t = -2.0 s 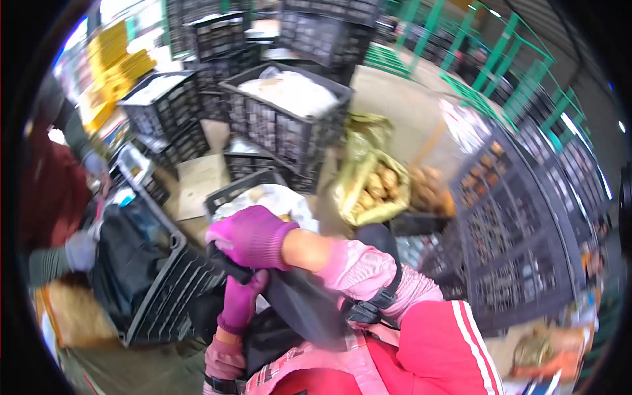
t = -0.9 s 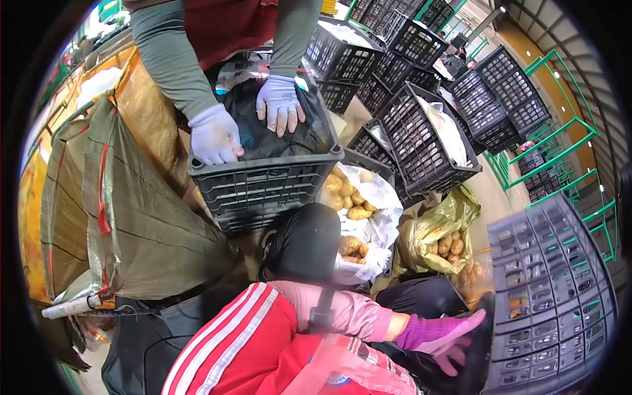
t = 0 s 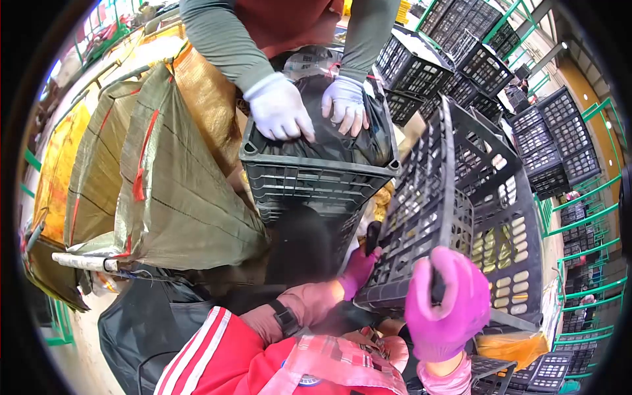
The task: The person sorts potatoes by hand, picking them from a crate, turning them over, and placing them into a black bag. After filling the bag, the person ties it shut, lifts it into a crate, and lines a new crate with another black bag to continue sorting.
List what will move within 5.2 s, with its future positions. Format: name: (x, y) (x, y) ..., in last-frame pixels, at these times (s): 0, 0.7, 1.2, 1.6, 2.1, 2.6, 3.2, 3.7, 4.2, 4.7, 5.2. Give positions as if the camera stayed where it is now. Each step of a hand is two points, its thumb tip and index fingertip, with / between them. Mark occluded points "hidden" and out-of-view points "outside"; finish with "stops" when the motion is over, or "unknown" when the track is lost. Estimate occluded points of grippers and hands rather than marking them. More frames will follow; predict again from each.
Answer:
black liner bag: (360, 296) (327, 285) (370, 277) (372, 271) (352, 246) (329, 219) (317, 223) (316, 227) (313, 219) (395, 146) (485, 190)
black plastic crate: (459, 212) (421, 222) (431, 221) (431, 211) (422, 210) stops
black crate packed with a full black bag: (318, 143) (318, 143) (318, 143) (318, 143) (318, 143) (318, 123) (315, 120) (313, 106) (320, 92) (341, 60) (341, 60)
left hand: (379, 246)/(377, 246) (328, 242)/(328, 230) (384, 271)/(372, 242) (393, 259)/(384, 226) (337, 240)/(334, 223) (302, 221)/(303, 216) (304, 229)/(303, 217) (296, 224)/(296, 216) (291, 217)/(294, 211) (364, 181)/(339, 116) (488, 191)/(485, 180)
right hand: (430, 258)/(435, 262) (439, 249)/(448, 242) (388, 303)/(390, 282) (403, 298)/(404, 281) (383, 178)/(389, 148) (309, 168)/(307, 161) (310, 179)/(317, 168) (301, 172)/(314, 172) (313, 144)/(329, 151) (430, 146)/(431, 132) (518, 121)/(522, 117)

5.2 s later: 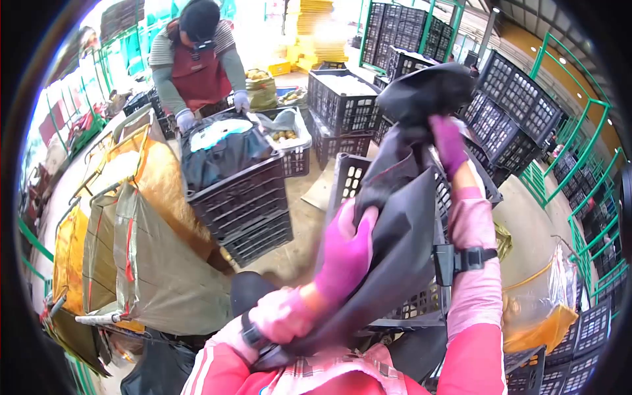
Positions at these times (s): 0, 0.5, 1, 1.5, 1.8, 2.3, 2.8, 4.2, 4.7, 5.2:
black liner bag: (400, 207) (410, 209) (383, 261) (377, 246) (383, 261) (385, 250) (395, 263) (389, 246) (376, 262) (387, 261)
left hand: (371, 214)/(371, 204) (406, 176)/(393, 163) (377, 193)/(372, 196) (374, 190)/(365, 192) (364, 202)/(353, 205) (345, 200)/(340, 202) (384, 210)/(383, 211) (294, 192)/(298, 190) (258, 197)/(256, 183) (359, 191)/(360, 185)
right hand: (428, 119)/(435, 112) (423, 183)/(429, 160) (406, 210)/(414, 198) (412, 183)/(412, 165) (394, 223)/(394, 207) (406, 202)/(407, 200) (414, 224)/(417, 215) (445, 182)/(441, 183) (497, 286)/(504, 275) (446, 204)/(446, 203)

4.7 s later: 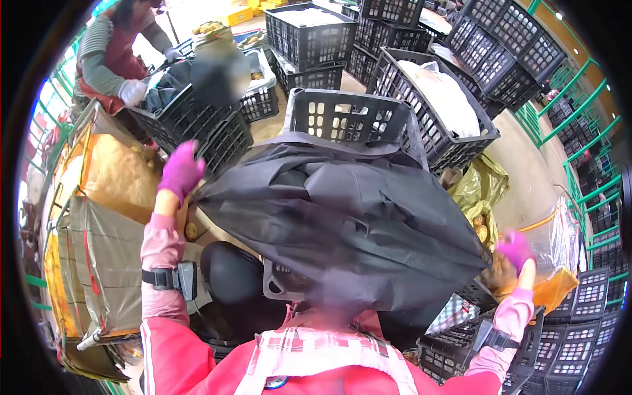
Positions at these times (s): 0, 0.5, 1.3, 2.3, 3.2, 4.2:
black liner bag: (346, 217) (362, 213) (356, 182) (358, 212) (373, 232) (345, 254)
black plastic crate: (348, 193) (348, 193) (348, 193) (348, 193) (348, 193) (351, 229)
left hand: (201, 161)/(197, 146) (318, 131)/(319, 123) (284, 82)/(277, 86) (298, 241)/(323, 192) (300, 304)/(309, 272) (259, 326)/(251, 300)
right hand: (497, 240)/(504, 227) (433, 140)/(433, 139) (441, 98)/(442, 98) (408, 253)/(411, 211) (436, 301)/(438, 294) (426, 318)/(434, 290)

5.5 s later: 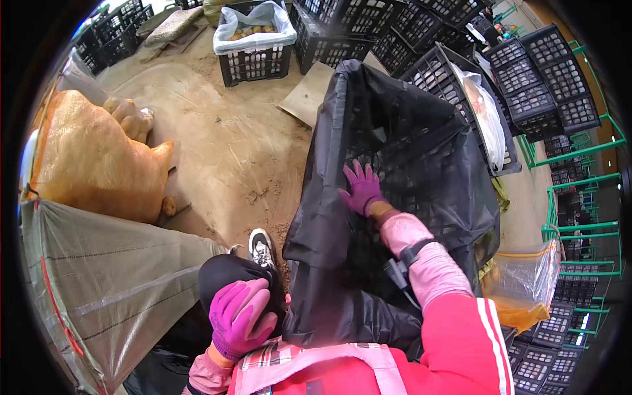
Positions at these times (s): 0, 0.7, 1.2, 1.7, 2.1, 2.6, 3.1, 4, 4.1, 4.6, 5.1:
black liner bag: (395, 197) (383, 225) (391, 221) (394, 216) (283, 124) (235, 144) (229, 153) (224, 155) stops
black plastic crate: (395, 197) (383, 225) (390, 220) (396, 203) (282, 108) (234, 144) (229, 148) (223, 148) stops
large oval yellow potato: hidden hidden hidden hidden hidden hidden hidden (369, 188) (373, 188) (413, 214) (408, 215)
left hand: (272, 313)/(265, 290) (316, 313)/(305, 249) (317, 311)/(304, 247) (304, 312)/(299, 260) (154, 253)/(149, 201) (179, 195)/(176, 173) (232, 213)/(222, 183) (383, 242)/(390, 215) (384, 236)/(389, 206) (416, 230)/(417, 186) (417, 219)/(403, 197)
right hand: (341, 191)/(347, 167) (385, 219)/(395, 219) (429, 260)/(431, 234) (468, 289)/(477, 277) (420, 162)/(422, 149) (289, 141)/(296, 138) (284, 165)/(297, 152) (368, 175)/(377, 180) (373, 176)/(377, 184) (430, 214)/(412, 203) (416, 206)/(409, 197)

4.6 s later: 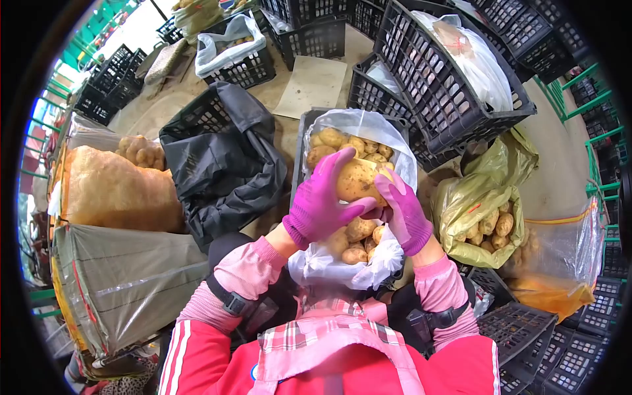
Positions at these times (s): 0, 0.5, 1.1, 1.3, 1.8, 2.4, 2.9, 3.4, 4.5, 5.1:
large oval yellow potato: (361, 182) (367, 184) (352, 177) (360, 173) (353, 163) (351, 165) (351, 162) (359, 172) (350, 166) (345, 166)
left hand: (367, 200)/(350, 148) (369, 186)/(354, 165) (334, 168)/(339, 166) (337, 156)/(344, 154) (326, 144)/(339, 140) (319, 145)/(331, 143) (328, 148)/(334, 139) (337, 186)/(332, 155) (332, 150)/(340, 146) (338, 162)/(338, 149)
right hand: (381, 177)/(372, 169) (372, 171)/(371, 164) (351, 140)/(329, 144) (364, 148)/(340, 148) (387, 147)/(361, 143) (369, 160)/(367, 145) (367, 160)/(367, 148) (370, 163)/(373, 148) (377, 154)/(370, 145) (385, 153)/(365, 149)

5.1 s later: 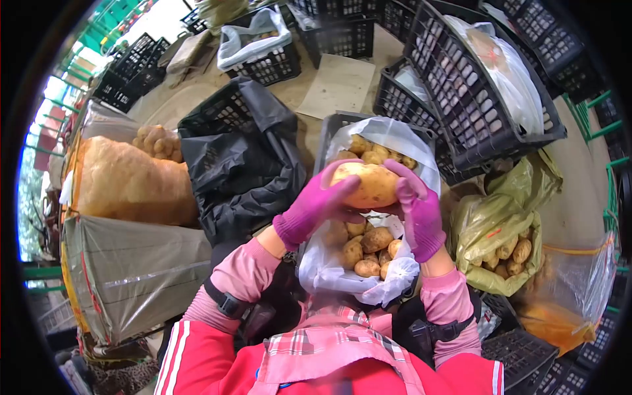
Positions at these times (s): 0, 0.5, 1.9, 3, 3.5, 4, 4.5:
large oval yellow potato: (365, 186) (230, 169) (268, 179) hidden hidden hidden hidden
large potato with a brown patch: hidden (374, 193) (352, 211) (370, 270) (214, 361) hidden hidden
left hand: (358, 181)/(360, 164) (237, 171)/(229, 158) (359, 226)/(350, 181) (356, 252)/(370, 237) (193, 372)/(185, 324) unknown
right hand: (409, 176)/(389, 167) (402, 184)/(399, 171) (355, 239)/(365, 178) (354, 296)/(404, 243) (342, 353)/(359, 306) (333, 320)/(337, 277) (527, 240)/(524, 203)

